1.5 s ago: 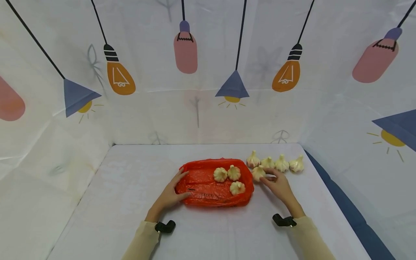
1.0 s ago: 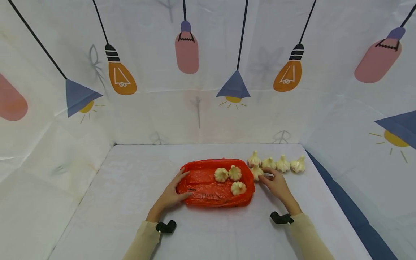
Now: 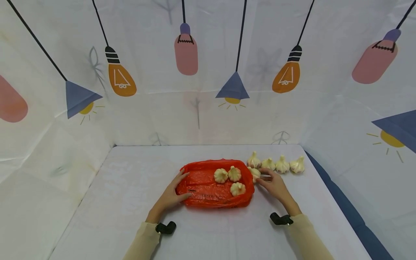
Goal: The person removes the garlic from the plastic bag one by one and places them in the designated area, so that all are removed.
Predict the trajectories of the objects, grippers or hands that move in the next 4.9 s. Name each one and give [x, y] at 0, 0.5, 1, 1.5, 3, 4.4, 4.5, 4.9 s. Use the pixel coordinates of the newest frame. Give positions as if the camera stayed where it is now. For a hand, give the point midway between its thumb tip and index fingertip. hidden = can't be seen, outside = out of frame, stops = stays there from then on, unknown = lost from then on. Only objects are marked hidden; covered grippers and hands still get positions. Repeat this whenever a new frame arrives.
right hand: [259, 176] [263, 176] [264, 175] [268, 172] [234, 165] [212, 169] stops

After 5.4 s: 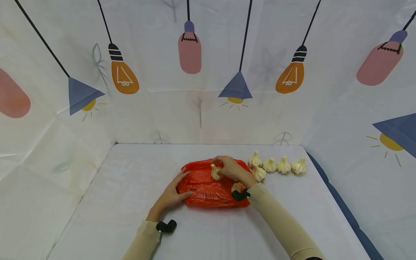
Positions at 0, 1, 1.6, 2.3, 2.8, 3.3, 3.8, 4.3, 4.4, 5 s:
white garlic bulb: [216, 173] [213, 174] [213, 174] [213, 174] [214, 173] [219, 169] [227, 164] [239, 160] [242, 160] [258, 161]
right hand: [214, 169] [214, 176] [213, 176] [213, 177] [216, 175] [221, 171] [230, 167] [243, 163] [246, 162] [262, 163]

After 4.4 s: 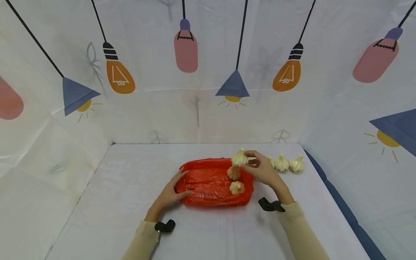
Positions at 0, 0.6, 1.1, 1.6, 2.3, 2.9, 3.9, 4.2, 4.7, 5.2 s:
white garlic bulb: [240, 159] [255, 159] [263, 164] [268, 164] [272, 167] [273, 173] [273, 177] stops
right hand: [244, 161] [260, 162] [268, 167] [273, 167] [278, 170] [279, 176] stops

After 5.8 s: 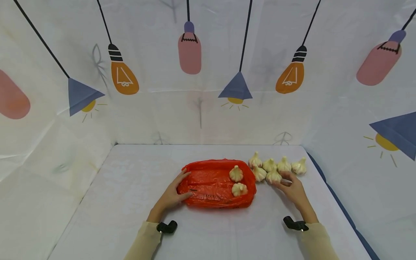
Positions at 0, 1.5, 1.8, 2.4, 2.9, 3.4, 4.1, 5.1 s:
white garlic bulb: [236, 174] [236, 174] [236, 174] [236, 174] [236, 174] [236, 174] [230, 176] [220, 174]
right hand: [279, 179] [270, 176] [259, 174] [248, 167] [238, 158] [229, 165] [221, 170] [216, 172]

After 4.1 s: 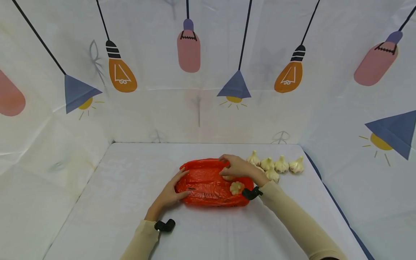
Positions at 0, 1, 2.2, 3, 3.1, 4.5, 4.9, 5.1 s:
white garlic bulb: [228, 174] [218, 173] [211, 174] [209, 174] [209, 173] [203, 174] stops
right hand: [219, 169] [214, 171] [214, 176] [210, 176] stops

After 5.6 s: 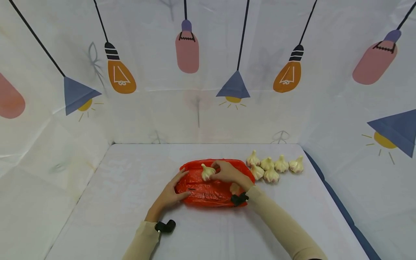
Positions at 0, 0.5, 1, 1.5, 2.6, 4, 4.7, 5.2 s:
white garlic bulb: [208, 173] [214, 169] [218, 165] [226, 161] [262, 160] [287, 171] [288, 177] [286, 178]
right hand: [210, 175] [215, 171] [221, 166] [230, 163] [267, 163] [295, 176] [295, 180] [294, 182]

